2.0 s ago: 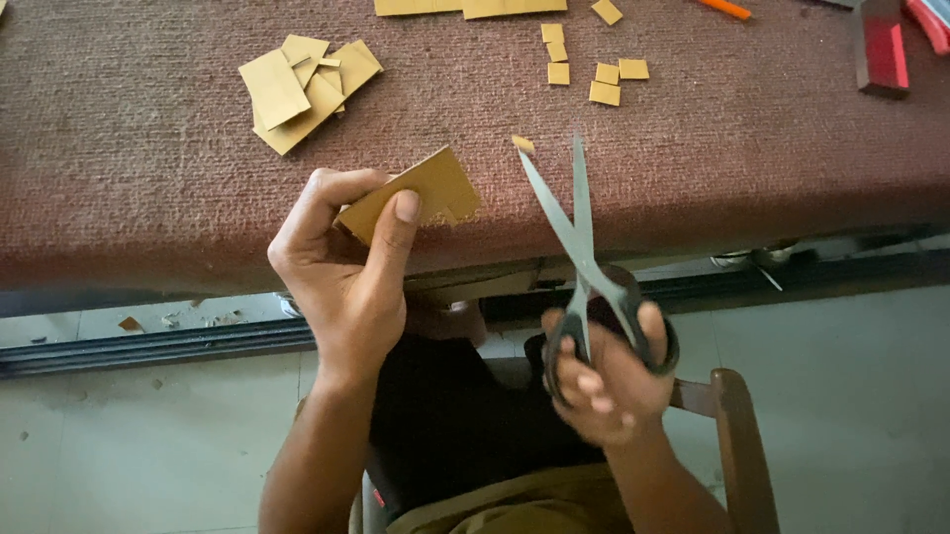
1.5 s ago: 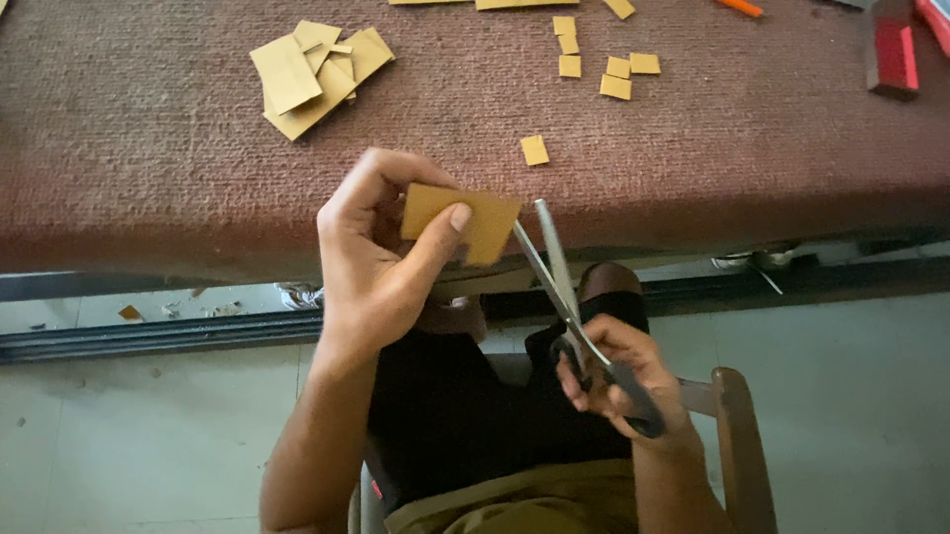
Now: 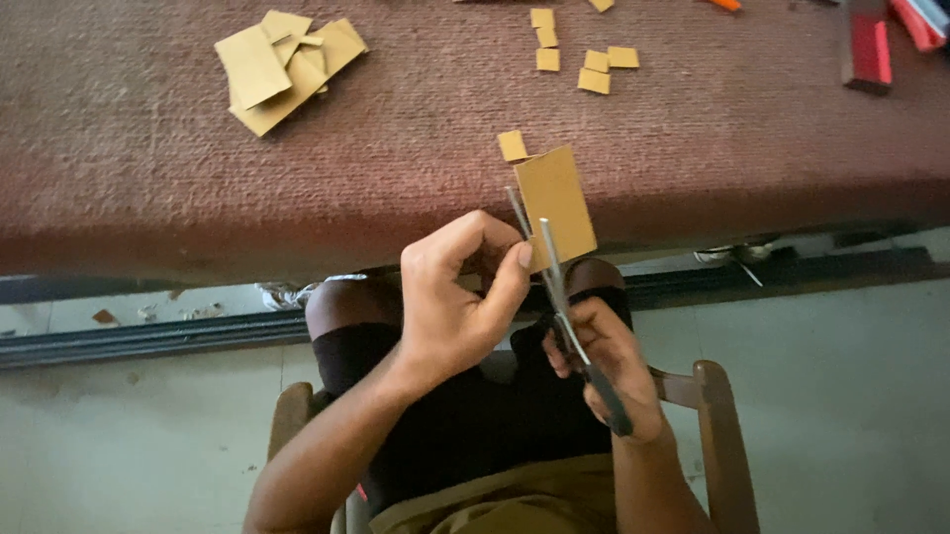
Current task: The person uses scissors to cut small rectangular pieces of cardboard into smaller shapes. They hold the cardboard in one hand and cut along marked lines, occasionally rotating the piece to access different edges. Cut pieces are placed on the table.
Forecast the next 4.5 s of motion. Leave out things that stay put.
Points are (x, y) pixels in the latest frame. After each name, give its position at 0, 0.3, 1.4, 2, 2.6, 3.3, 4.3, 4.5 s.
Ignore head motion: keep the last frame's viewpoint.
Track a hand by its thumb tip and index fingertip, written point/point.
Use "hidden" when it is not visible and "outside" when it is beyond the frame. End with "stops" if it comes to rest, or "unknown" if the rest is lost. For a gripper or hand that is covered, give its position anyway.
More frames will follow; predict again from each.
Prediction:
black-handled scissors: (563, 311) (562, 297) (564, 303) (554, 298) (554, 300) (552, 300) (585, 289) (608, 288)
small notched cardboard piece: (555, 206) (568, 210) (573, 214) (569, 215) (576, 230) (576, 231) (555, 154) (591, 144)
tiny cardboard square: hidden hidden hidden hidden hidden hidden (516, 236) (491, 207)
left hand: (523, 246)/(511, 271) (537, 250)/(537, 267) (543, 254)/(543, 269) (529, 250)/(538, 266) (540, 257)/(542, 274) (539, 255)/(544, 277) (516, 225)/(509, 229) (457, 160)/(452, 173)
right hand: (576, 387)/(556, 341) (587, 388)/(551, 323) (590, 392)/(552, 326) (565, 377)/(552, 329) (564, 383)/(549, 329) (553, 374)/(544, 323) (578, 355)/(575, 327) (600, 353)/(594, 323)

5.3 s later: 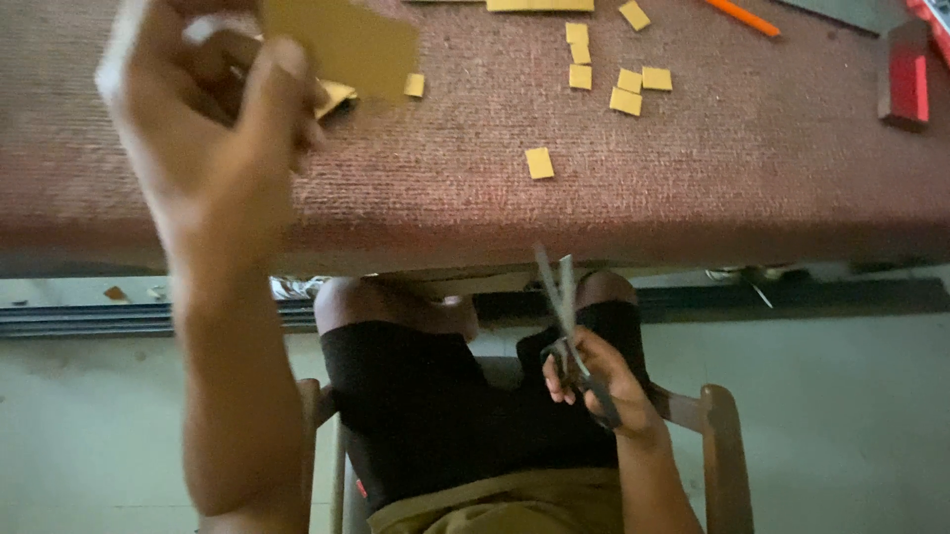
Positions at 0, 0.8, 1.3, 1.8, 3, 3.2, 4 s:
black-handled scissors: (568, 335) (502, 343) (493, 348) (562, 379) (564, 369) (565, 367) (547, 362)
larger marked cardboard rectangle: (540, 4) outside outside (524, 139) (553, 294) (553, 294) (538, 297)
tiny cardboard square: (576, 33) (576, 33) (576, 33) (647, 125) (593, 120) stops
left hand: (294, 45)/(243, 52) (512, 23)/outside (512, 24)/outside (483, 165)/(463, 169) (542, 332)/(527, 321) (540, 333)/(529, 317) (507, 308)/(515, 318)
right hand: (581, 400)/(552, 367) (516, 368)/(510, 347) (517, 369)/(509, 361) (605, 452)/(556, 381) (583, 457)/(554, 382) (586, 458)/(553, 383) (549, 442)/(550, 388)

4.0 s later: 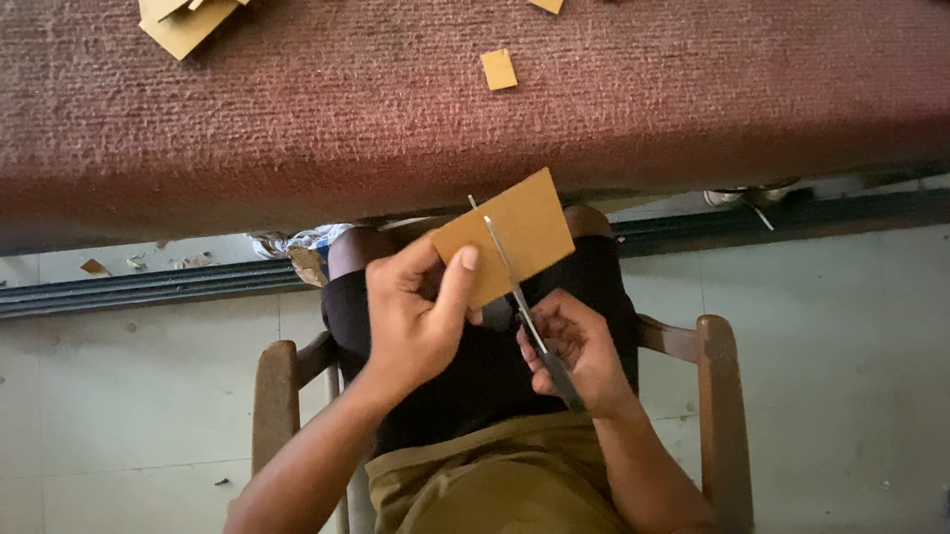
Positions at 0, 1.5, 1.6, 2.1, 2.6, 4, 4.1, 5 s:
black-handled scissors: (522, 307) (538, 321) (539, 322) (544, 312) (528, 313) (545, 317) (544, 317) (539, 310)
larger marked cardboard rectangle: (503, 237) (530, 282) (530, 284) (409, 191) (421, 244) (494, 282) stops
left hand: (465, 252)/(477, 263) (496, 275)/(506, 279) (495, 273)/(508, 278) (417, 231)/(370, 217) (449, 241)/(431, 235) (498, 279)/(496, 304) stops
right hand: (526, 390)/(528, 333) (528, 405)/(521, 318) (529, 406)/(523, 319) (553, 409)/(529, 322) (543, 414)/(524, 333) (560, 402)/(540, 340) (559, 407)/(540, 339) (536, 395)/(545, 345)

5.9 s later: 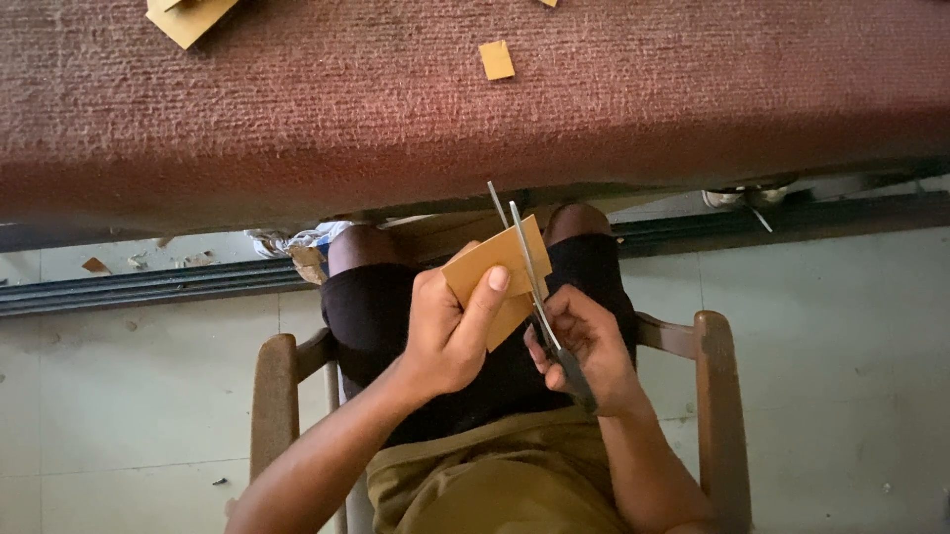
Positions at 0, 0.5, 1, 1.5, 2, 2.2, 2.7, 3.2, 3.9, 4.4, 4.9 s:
black-handled scissors: (537, 301) (533, 310) (535, 309) (530, 307) (521, 332) (547, 313) (530, 298) (531, 301) (531, 299) (525, 298) (504, 315)
larger marked cardboard rectangle: (499, 277) (492, 274) (495, 276) (490, 273) (427, 228) (433, 248) (480, 240) (488, 233) (489, 240) (481, 238) (397, 203)
left hand: (493, 267)/(504, 299) (487, 263)/(493, 298) (491, 266)/(494, 304) (491, 263)/(488, 301) (379, 214)/(373, 159) (426, 208)/(415, 169) (470, 239)/(468, 226) (491, 251)/(488, 280) (492, 254)/(494, 285) (482, 253)/(486, 287) (411, 220)/(434, 251)
right hand: (540, 384)/(541, 332) (550, 403)/(533, 333) (542, 401)/(533, 338) (523, 388)/(537, 342) (559, 423)/(533, 351) (580, 399)/(547, 338) (545, 373)/(525, 326) (549, 381)/(529, 329) (542, 379)/(526, 330) (524, 375)/(530, 337) (509, 388)/(524, 347)

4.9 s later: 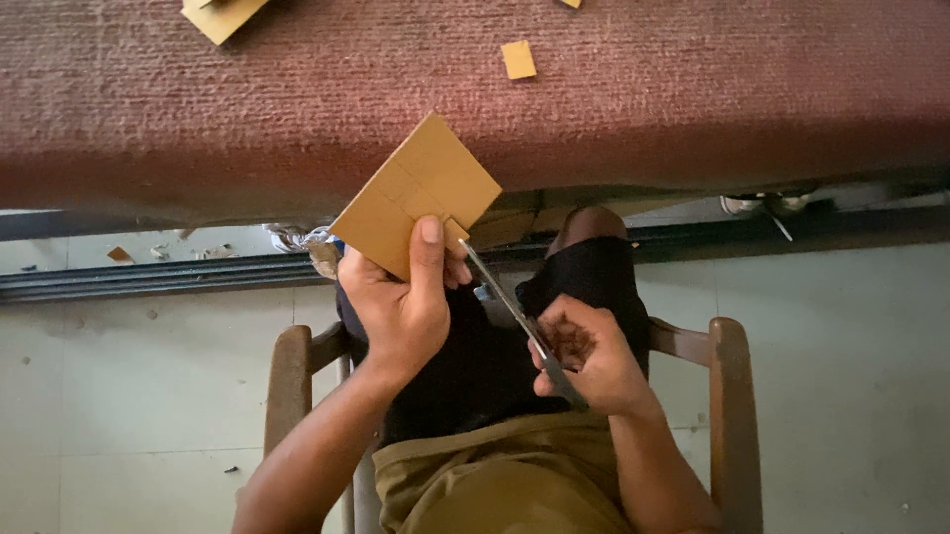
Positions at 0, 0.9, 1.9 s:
black-handled scissors: (518, 314) (561, 247) (548, 309)
larger marked cardboard rectangle: (417, 199) (425, 222) (489, 213)
left hand: (431, 216)/(452, 248) (405, 208)/(406, 225) (447, 233)/(439, 203)
right hand: (521, 387)/(537, 347) (592, 354)/(538, 282) (558, 390)/(553, 328)

